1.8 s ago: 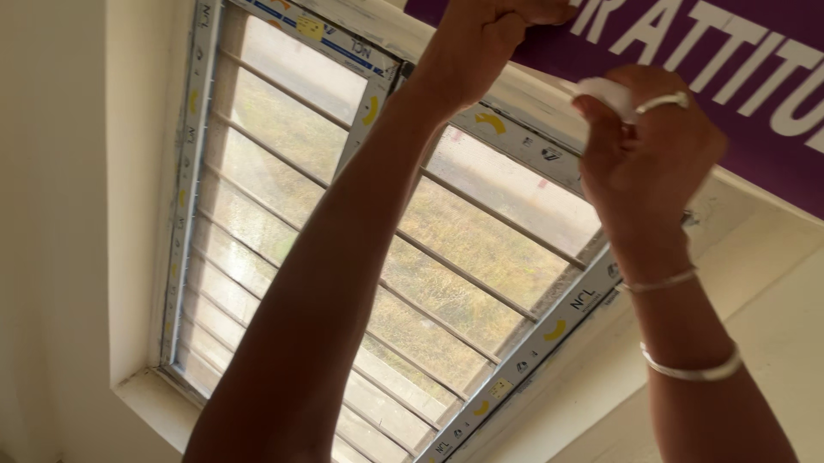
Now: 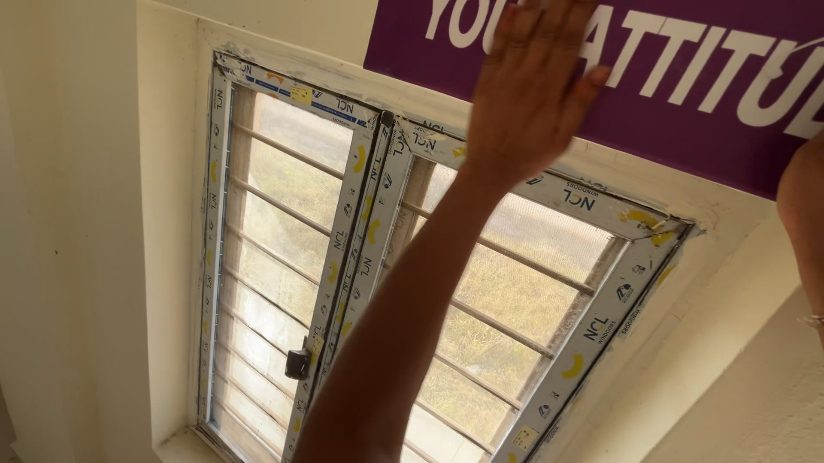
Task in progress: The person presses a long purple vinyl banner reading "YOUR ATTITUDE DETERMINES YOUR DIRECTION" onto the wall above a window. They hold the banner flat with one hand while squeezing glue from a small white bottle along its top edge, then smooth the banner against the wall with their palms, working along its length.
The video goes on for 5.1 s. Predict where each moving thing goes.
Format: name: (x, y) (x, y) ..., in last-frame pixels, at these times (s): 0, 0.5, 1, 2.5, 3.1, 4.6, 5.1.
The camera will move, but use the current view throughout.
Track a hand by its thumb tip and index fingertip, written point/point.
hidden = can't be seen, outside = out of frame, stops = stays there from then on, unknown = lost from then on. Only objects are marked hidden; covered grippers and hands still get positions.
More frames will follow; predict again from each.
long purple vinyl banner: (631, 64) (648, 67) (662, 60) (685, 73) (677, 67) (692, 74) (693, 73)
left hand: (593, 70)/outside (484, 56)/outside (496, 65)/outside (453, 10)/outside outside (391, 6)/outside (395, 16)/outside

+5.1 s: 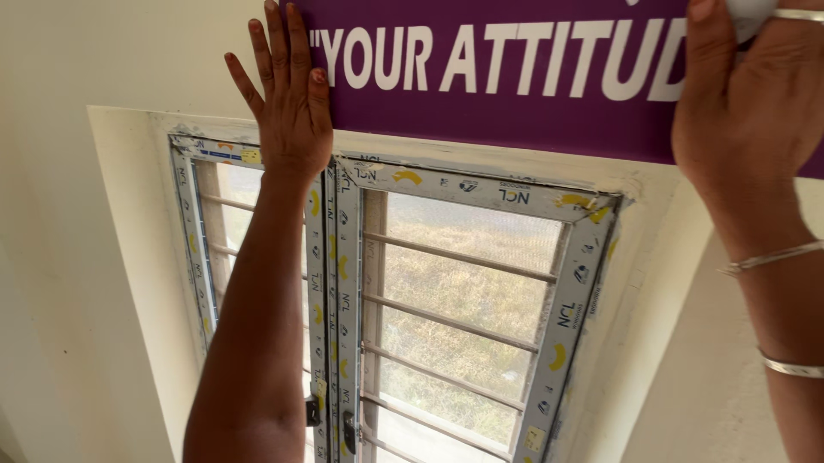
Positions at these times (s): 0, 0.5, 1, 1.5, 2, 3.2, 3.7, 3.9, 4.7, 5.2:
small white glue bottle: (751, 15) outside outside outside outside outside outside outside outside outside
long purple vinyl banner: (554, 67) (602, 59) (610, 57) (623, 50) (660, 47) outside outside outside outside outside
left hand: (316, 74)/(292, 17) (497, 67)/(453, 10) (703, 104)/(687, 16) (682, 93)/(665, 2) (696, 100)/(673, 3) outside outside outside outside outside
right hand: (711, 46)/(731, 19) (706, 38)/outside outside outside outside outside outside outside outside outside

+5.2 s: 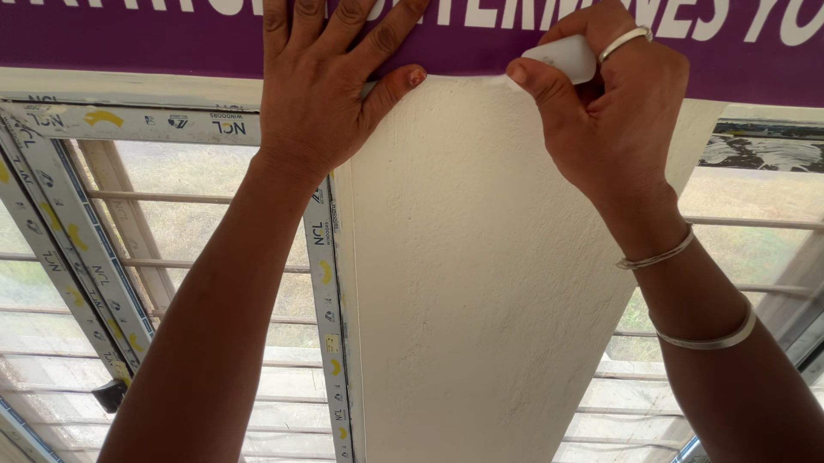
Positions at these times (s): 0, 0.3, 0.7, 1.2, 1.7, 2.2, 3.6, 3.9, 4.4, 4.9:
small white glue bottle: (556, 62) (658, 62) outside (755, 44) (615, 55) (741, 62) outside outside outside outside
long purple vinyl banner: (463, 31) (475, 31) (499, 34) (495, 40) (492, 33) (488, 33) outside outside outside outside
left hand: (429, 69)/outside (431, 67)/outside (434, 71)/outside (434, 72)/outside (437, 67)/outside (435, 70)/outside (649, 99)/outside (691, 102)/outside (640, 41)/outside outside
right hand: (521, 57)/(548, 58) (629, 59)/(654, 63) (797, 90)/(814, 98) (710, 62)/(729, 60) (579, 49)/(601, 48) (727, 77)/(740, 80) outside outside outside outside

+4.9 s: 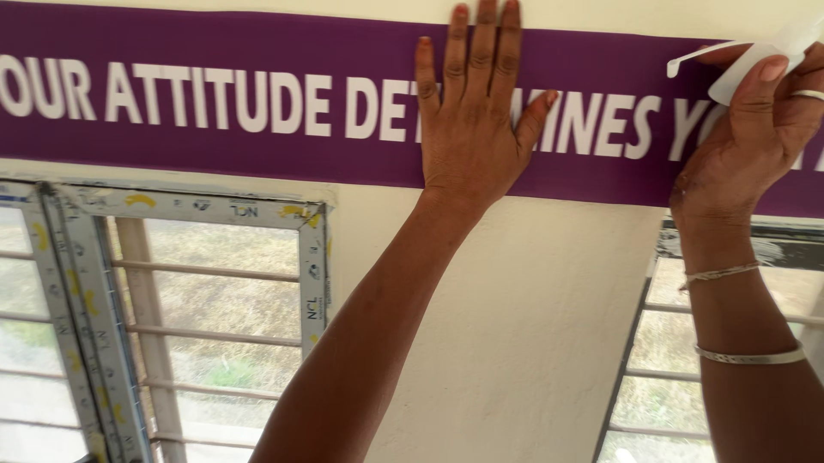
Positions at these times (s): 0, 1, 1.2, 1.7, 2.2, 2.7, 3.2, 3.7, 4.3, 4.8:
small white glue bottle: (757, 67) (791, 103) (785, 101) (770, 104) (805, 103) outside outside (818, 138) (816, 157) (746, 157)
long purple vinyl banner: (418, 109) (491, 119) (484, 116) (453, 114) (485, 115) (515, 118) (542, 124) (538, 122) (481, 113) (393, 107)
left hand: (552, 91)/(514, 13) (553, 101)/(525, 28) (477, 88)/(452, 30) (419, 73)/(412, 26) (565, 127)/(540, 48) (576, 148)/(556, 70) (705, 173)/(707, 98) (731, 206)/(726, 103) (686, 194)/(684, 111) (466, 170)/(437, 113)
right hand: (767, 70)/(755, 69) (798, 113)/(787, 112) (781, 116)/(774, 109) (763, 119)/(741, 109) outside/(808, 109) outside outside outside/(815, 134) outside (741, 159)/(723, 137)

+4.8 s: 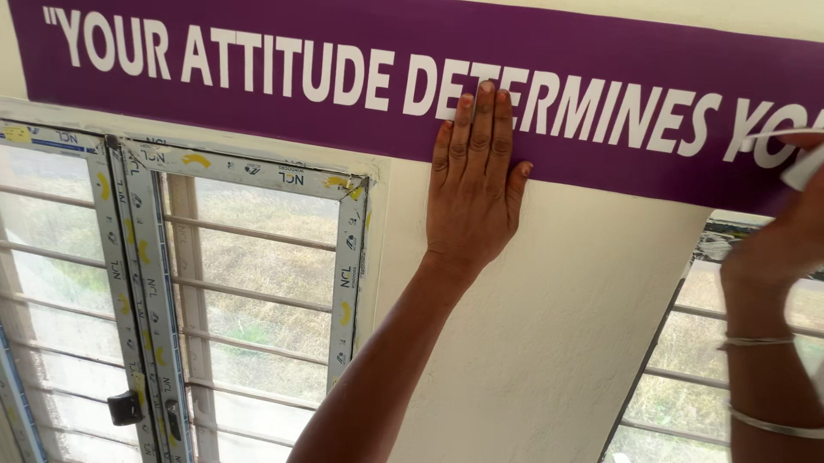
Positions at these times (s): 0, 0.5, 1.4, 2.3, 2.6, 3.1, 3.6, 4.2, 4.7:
small white glue bottle: (806, 167) (624, 80) (737, 96) (797, 307) outside (790, 10) (684, 5) (754, 27) (665, 51)
long purple vinyl banner: (451, 90) (484, 96) (495, 98) (516, 99) (509, 97) (489, 100) (486, 105) (491, 96) (482, 96)
left hand: (515, 157)/(494, 99) (527, 166)/(473, 99) (578, 175)/(548, 85) (607, 162)/(598, 92) (591, 90)/(589, 15) (549, 86)/(573, 38) (548, 84)/(569, 46) (545, 90)/(569, 27) (579, 93)/(595, 28)
right hand: (802, 168)/(784, 145) (619, 78)/(638, 69) (753, 101)/(737, 99) outside/(800, 292) outside outside/(775, 16) outside/(679, 18) (749, 1)/(769, 17) (669, 38)/(690, 49)

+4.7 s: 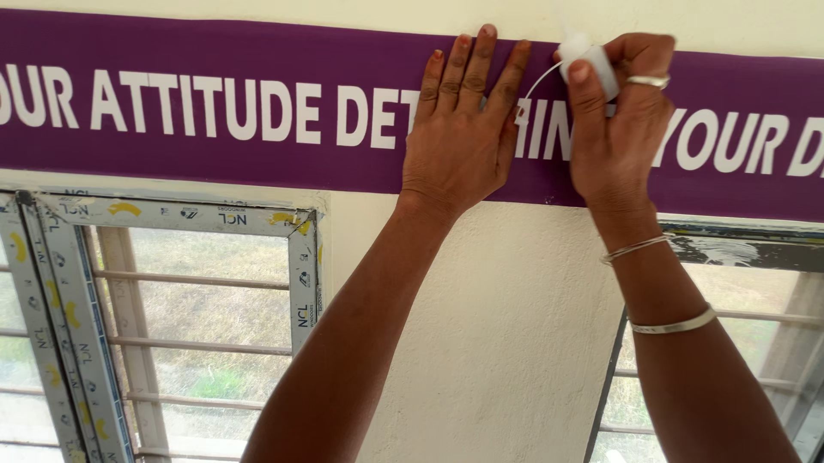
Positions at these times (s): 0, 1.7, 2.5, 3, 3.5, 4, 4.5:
small white glue bottle: (587, 64) hidden (583, 249) (610, 250) (615, 250) (613, 292) (645, 337)
long purple vinyl banner: (418, 118) (438, 122) (440, 126) (482, 134) (491, 135) (458, 127) (442, 128)
left hand: (513, 109)/(519, 46) (523, 202)/(535, 42) (514, 201)/(528, 54) (515, 206)/(522, 68) (514, 213)/(523, 62) (512, 193)/(529, 61) (502, 194)/(524, 63)
right hand: (588, 51)/(610, 61) outside (560, 244)/(586, 234) (585, 234)/(609, 219) (592, 237)/(617, 224) (596, 279)/(616, 264) (621, 338)/(625, 332)

